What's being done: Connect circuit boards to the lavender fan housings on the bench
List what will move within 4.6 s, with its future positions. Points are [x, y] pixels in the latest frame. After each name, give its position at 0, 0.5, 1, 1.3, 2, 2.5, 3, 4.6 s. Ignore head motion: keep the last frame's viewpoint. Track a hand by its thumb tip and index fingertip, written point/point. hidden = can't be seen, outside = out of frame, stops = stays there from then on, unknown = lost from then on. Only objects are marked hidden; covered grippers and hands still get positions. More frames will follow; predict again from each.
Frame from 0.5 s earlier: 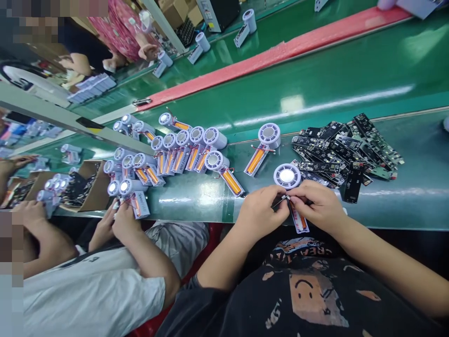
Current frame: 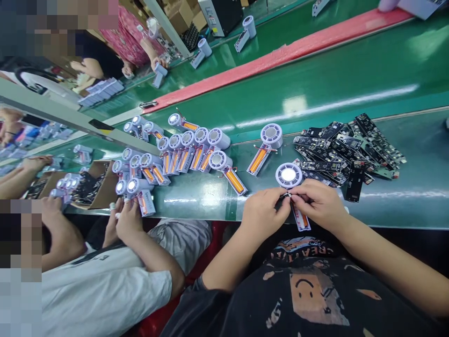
lavender fan housing: [293, 190] [293, 190] [293, 190] [294, 185] [300, 191] [288, 191] [291, 196] [292, 201]
black circuit board: [282, 200] [282, 199] [310, 212] [313, 214] [310, 215] [307, 216] [311, 205] [315, 208]
left hand: [287, 198]/[288, 193] [284, 204]/[289, 191] [283, 224]/[293, 194] [299, 207]/[301, 189] [283, 198]/[286, 198] [284, 198]/[303, 170] [286, 203]/[286, 168] [292, 210]/[281, 183]
right hand: [294, 194]/[289, 197] [302, 193]/[296, 195] [304, 214]/[305, 224] [304, 210]/[293, 216] unknown

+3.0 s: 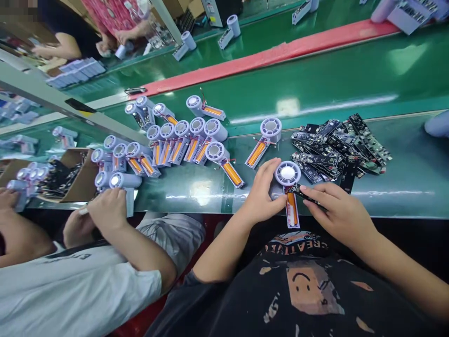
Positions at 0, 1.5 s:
left hand: [283, 195]/[285, 160] [289, 202]/[281, 175]

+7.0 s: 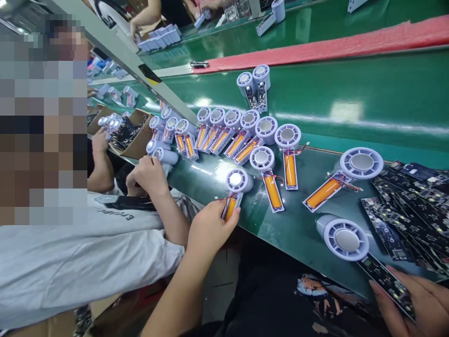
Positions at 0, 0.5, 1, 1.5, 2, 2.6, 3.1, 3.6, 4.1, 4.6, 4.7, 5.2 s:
lavender fan housing: hidden hidden [363, 261] [383, 272] [384, 274] [376, 272] [372, 258] hidden outside outside stops
black circuit board: hidden hidden [380, 282] [394, 286] [405, 292] [386, 278] [402, 284] outside outside hidden hidden hidden
lavender fan housing: [347, 175] [347, 175] [347, 175] [347, 175] [347, 175] [347, 175] [347, 175] [343, 183] [361, 217] [351, 212] [351, 212] [336, 228]
lavender fan housing: [288, 151] [288, 151] [288, 151] [288, 151] [288, 151] [288, 151] [288, 151] [288, 151] [308, 186] [302, 183] stops
lavender fan housing: [235, 191] [241, 177] [244, 180] stops
left hand: [233, 207]/[226, 216] [232, 194]/[231, 198] [349, 268]/[365, 260] [358, 262]/[364, 255] [364, 263]/[362, 258] [370, 261]/[360, 258] [353, 222]/[362, 204] [320, 211]/[331, 189] [342, 255]/[348, 238] [323, 227]/[330, 219] [337, 227]/[341, 216] [324, 240]/[326, 242]

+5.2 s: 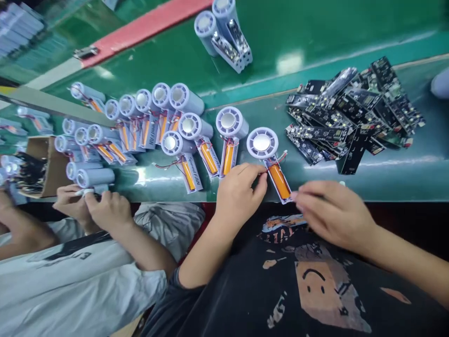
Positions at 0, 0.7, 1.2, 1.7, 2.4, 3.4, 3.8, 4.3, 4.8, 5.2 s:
lavender fan housing: [269, 160] [271, 161] [271, 160] [271, 160] [270, 162] [273, 163] [272, 159] [278, 168] stops
left hand: [263, 173]/[266, 175] [276, 173]/[277, 178] [278, 173]/[279, 175] [277, 172]/[279, 176] [255, 173]/[262, 171] [259, 175]/[262, 178] [278, 170]/[283, 162] [272, 182]/[276, 182] [276, 189]/[282, 189] [269, 185]/[283, 181]
right hand: [302, 201]/[290, 194] [282, 175]/[283, 174] [284, 175]/[287, 174] [281, 173]/[285, 175] [296, 171]/[290, 165] [296, 169]/[291, 162] [297, 180]/[288, 185] [307, 166]/[298, 164] [291, 194]/[282, 190] [284, 184]/[278, 184]

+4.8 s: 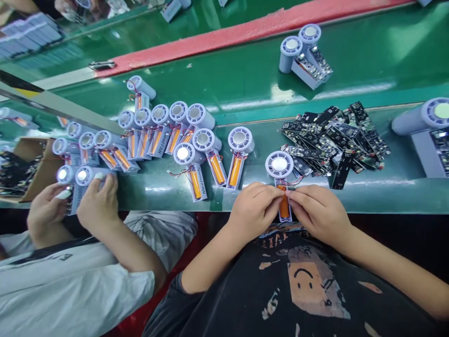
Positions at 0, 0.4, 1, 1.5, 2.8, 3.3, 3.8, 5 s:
lavender fan housing: [281, 181] [283, 181] [281, 181] [285, 202] [284, 199] [278, 181] stops
black circuit board: hidden hidden hidden [328, 156] [290, 170] [254, 182] [273, 203] [260, 203]
left hand: [280, 198]/[284, 198] [275, 194]/[286, 191] [274, 196]/[278, 198] [318, 159]/[322, 156] [290, 173]/[294, 167] [255, 181]/[263, 180] [270, 197]/[276, 190] [263, 204]/[266, 199]
right hand: [292, 203]/[284, 199] [286, 194]/[280, 194] [286, 196]/[278, 192] [286, 197]/[277, 198] [285, 200]/[277, 198] [281, 198]/[276, 199] [279, 200]/[272, 199] [275, 196]/[270, 199]

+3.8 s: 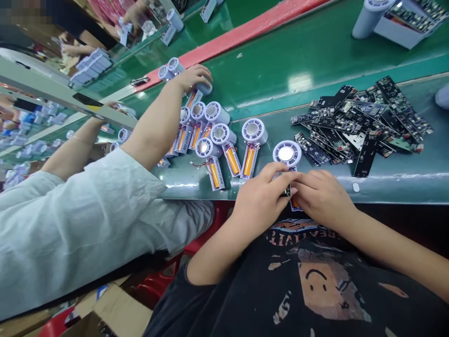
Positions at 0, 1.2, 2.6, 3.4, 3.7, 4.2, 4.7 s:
black circuit board: [287, 190] [274, 191] [281, 185] [281, 190] stops
left hand: [283, 185]/[289, 177] [277, 193]/[280, 189] [276, 189]/[282, 179] [285, 194]/[287, 179] [286, 195]/[281, 180] [283, 194]/[285, 182] [286, 190]/[287, 193]
right hand: [293, 188]/[287, 188] [289, 184]/[285, 188] [285, 181]/[294, 193] [295, 185]/[294, 183] [302, 187]/[293, 189] [294, 189]/[290, 186] [289, 190]/[282, 192]

